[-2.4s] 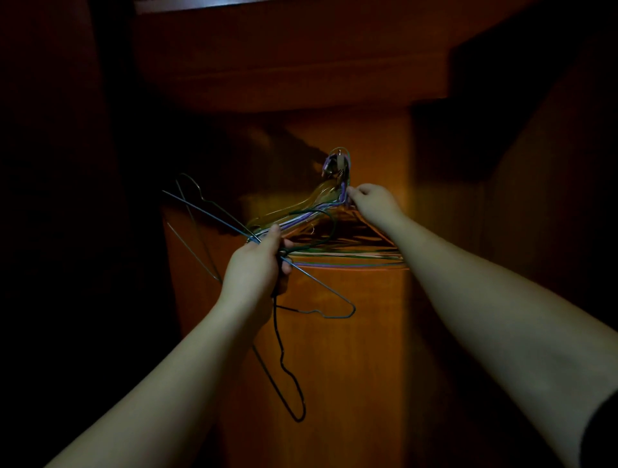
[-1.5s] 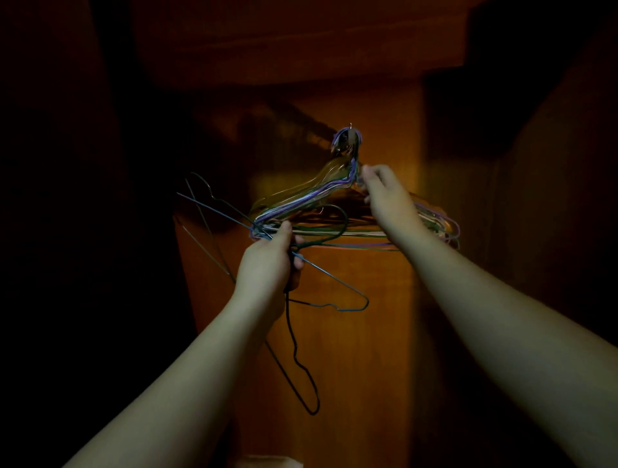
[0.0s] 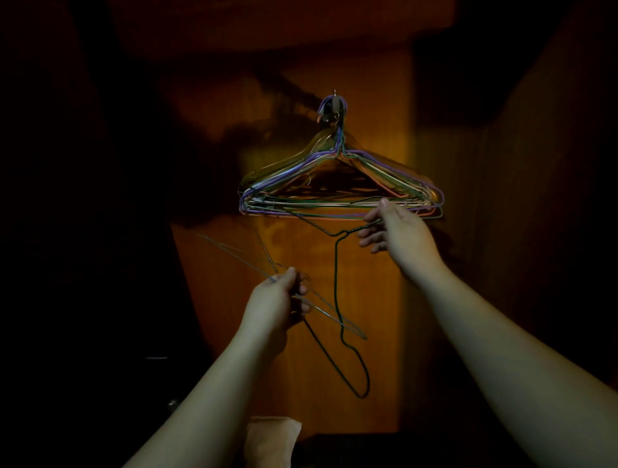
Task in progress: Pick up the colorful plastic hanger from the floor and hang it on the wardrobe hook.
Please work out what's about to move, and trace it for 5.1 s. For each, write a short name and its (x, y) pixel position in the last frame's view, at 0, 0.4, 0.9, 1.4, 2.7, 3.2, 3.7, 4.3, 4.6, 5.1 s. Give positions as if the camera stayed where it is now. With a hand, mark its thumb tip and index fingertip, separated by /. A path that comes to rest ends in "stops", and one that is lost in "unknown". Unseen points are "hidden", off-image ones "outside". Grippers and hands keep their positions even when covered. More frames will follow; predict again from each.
dark green wire hanger: (311, 275) (308, 267) (298, 260) (311, 248) (315, 179) (349, 201) (351, 171) (343, 177) (343, 186) (342, 185)
blue wire hanger: (280, 288) (279, 307) (276, 290) (286, 287) (316, 282) (297, 269) (274, 248) (256, 231) (255, 234) (254, 236)
left hand: (294, 269)/(305, 279) (292, 294)/(300, 301) (303, 303)/(303, 298) (306, 288)/(313, 295) (343, 267)/(349, 288) (334, 255)/(342, 277) (325, 215)/(337, 246) (321, 204)/(331, 236) (317, 206)/(327, 238) (316, 212)/(323, 243)
right hand: (383, 199)/(366, 219) (381, 191)/(365, 209) (362, 189)/(350, 202) (332, 210)/(322, 223) (355, 144)/(340, 150) (362, 147)/(356, 165) (358, 113)/(353, 135) (340, 125)/(340, 139) (341, 135)/(339, 150) (340, 136)/(344, 148)

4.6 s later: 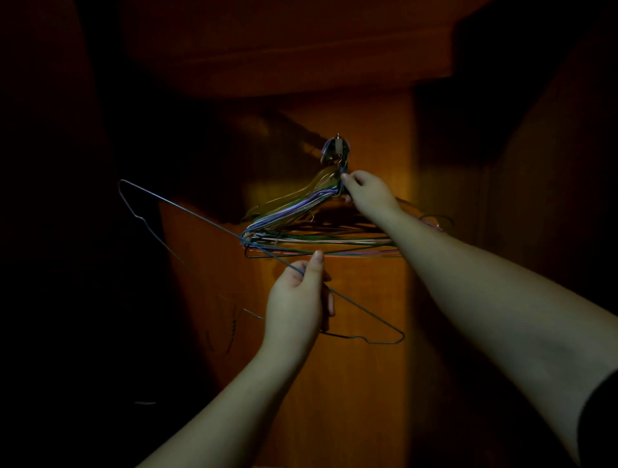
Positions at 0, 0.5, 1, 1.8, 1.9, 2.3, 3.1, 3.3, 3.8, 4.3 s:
blue wire hanger: (253, 277) (253, 279) (255, 281) (288, 324) (292, 329) (270, 328) (333, 246) (333, 237) (336, 226) (339, 220)
left hand: (318, 250)/(328, 282) (317, 256)/(323, 288) (319, 256)/(328, 287) (336, 336)/(346, 357) (338, 350)/(346, 367) (320, 367)/(324, 390) (208, 243)/(234, 254) (209, 231)/(230, 244) (213, 219)/(238, 235) (223, 221)/(247, 235)
right hand: (344, 175)/(342, 188) (343, 175)/(347, 187) (341, 176)/(349, 188) (293, 327)/(295, 378) (292, 324)/(286, 364) (298, 288)/(297, 311) (336, 196)/(341, 211) (334, 187)/(338, 195) (338, 180)/(343, 182) (337, 170)/(342, 171)

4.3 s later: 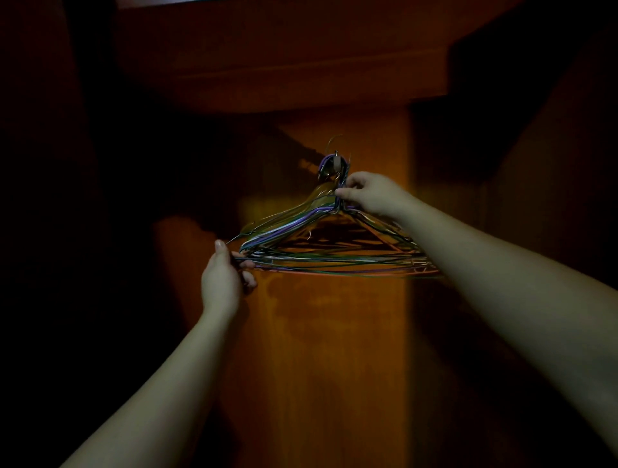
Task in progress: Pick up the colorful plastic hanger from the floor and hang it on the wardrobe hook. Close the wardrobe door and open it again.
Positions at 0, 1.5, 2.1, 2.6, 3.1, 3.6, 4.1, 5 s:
sliding wooden wardrobe door: (70, 232) (70, 232) (70, 232) (70, 232) (70, 232) (70, 232) (70, 232) outside
left hand: (216, 241)/(241, 255) (267, 235)/(244, 221) (279, 242)/(273, 229) (280, 230)/(273, 233) (260, 250)/(256, 238) (201, 440)/(207, 433) outside/(132, 455) outside/(138, 465)
right hand: (336, 188)/(340, 188) (331, 212)/(343, 200) (386, 243)/(388, 215) (379, 245)/(393, 213) (359, 256)/(364, 232) (245, 443)/(247, 423) (168, 459)/(194, 415) (184, 439)/(202, 417)

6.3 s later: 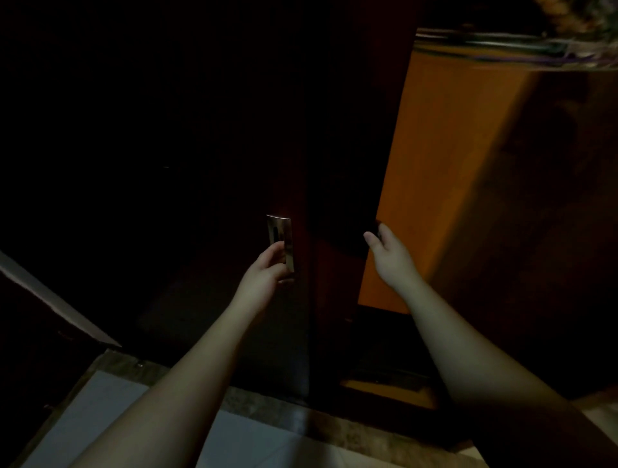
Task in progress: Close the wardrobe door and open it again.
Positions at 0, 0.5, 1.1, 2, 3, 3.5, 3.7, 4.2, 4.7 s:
sliding wooden wardrobe door: (212, 188) (274, 194) (347, 196) (430, 183) (489, 185) (508, 186) (516, 191) (540, 193) (521, 202)
left hand: (286, 268)/(285, 242) (322, 277)/(329, 252) (374, 287)/(382, 258) (472, 306)/(479, 274) (551, 328)/(550, 289) (595, 345)/(592, 296) (617, 350)/(614, 300) outside outside
right hand: (369, 231)/(377, 220) (415, 236)/(420, 228) (485, 249)/(478, 239) (551, 266)/(546, 256) outside outside outside outside outside

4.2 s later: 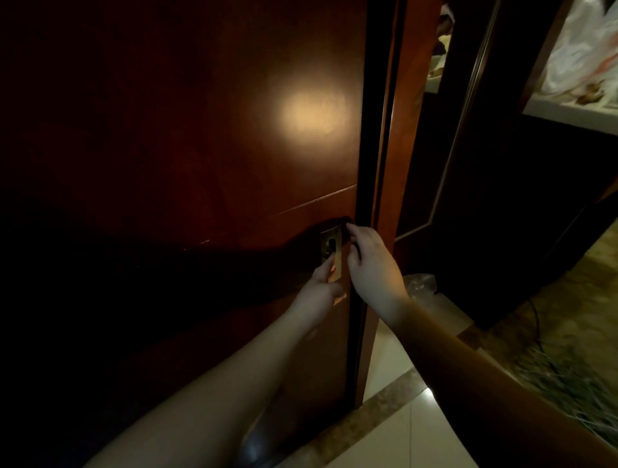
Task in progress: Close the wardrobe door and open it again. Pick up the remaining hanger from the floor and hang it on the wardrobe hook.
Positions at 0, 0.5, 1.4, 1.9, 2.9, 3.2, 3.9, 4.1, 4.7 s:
sliding wooden wardrobe door: (193, 222) (190, 232) (235, 275) (235, 275) hidden hidden hidden hidden hidden
left hand: (345, 292)/(334, 251) (346, 292)/(338, 253) (405, 401)/(402, 388) (535, 400)/(531, 396) outside (606, 390)/(600, 393) (607, 437)/(604, 436) (612, 443)/(616, 439) outside/(616, 425)
right hand: (352, 244)/(349, 220) (353, 249)/(349, 225) (513, 463)/(507, 438) outside outside outside outside outside outside

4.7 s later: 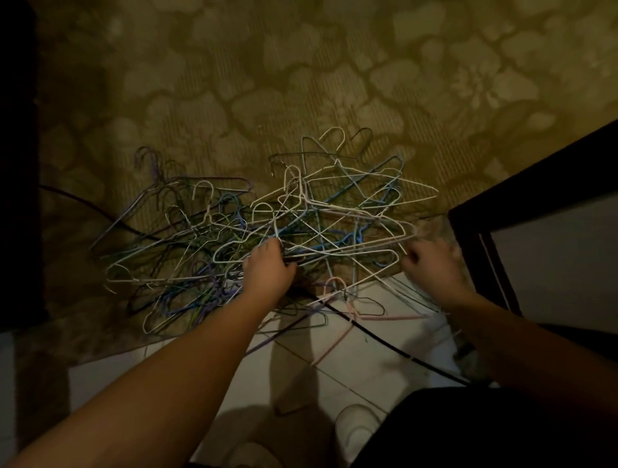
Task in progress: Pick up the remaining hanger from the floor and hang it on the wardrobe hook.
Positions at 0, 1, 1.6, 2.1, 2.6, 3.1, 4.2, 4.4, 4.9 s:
white hanger: (309, 247) (290, 255) (278, 268) (263, 274) (259, 249) (252, 269) (228, 231) (226, 221) (219, 178)
lavender hanger: (326, 230) (321, 224) (309, 219) (294, 227) (294, 226) (270, 221) (214, 160) (212, 150) (157, 107)
pink hanger: (355, 347) (355, 347) (355, 347) (355, 347) (355, 347) (355, 347) (294, 298) (309, 285) (310, 238)
green hanger: hidden hidden hidden hidden hidden (288, 200) (232, 131) (234, 120) (176, 63)
cream hanger: (304, 212) (304, 212) (281, 160) (277, 160) (268, 135) (251, 168) (228, 143) (229, 143) (190, 100)
left hand: (294, 260)/(280, 246) (285, 233)/(283, 249) (278, 221)/(273, 243) (264, 234)/(259, 253) (245, 181)/(247, 203) (266, 205)/(263, 221) (202, 145)/(203, 189) (194, 133)/(195, 180) (133, 82)/(153, 131)
right hand: (406, 258)/(410, 263) (378, 234)/(389, 239) (362, 210)/(378, 239) (354, 241)/(351, 242) (397, 236)/(384, 233) (361, 215)/(352, 208) (314, 292)/(321, 292) (336, 262)/(345, 269) (332, 204)/(327, 203)

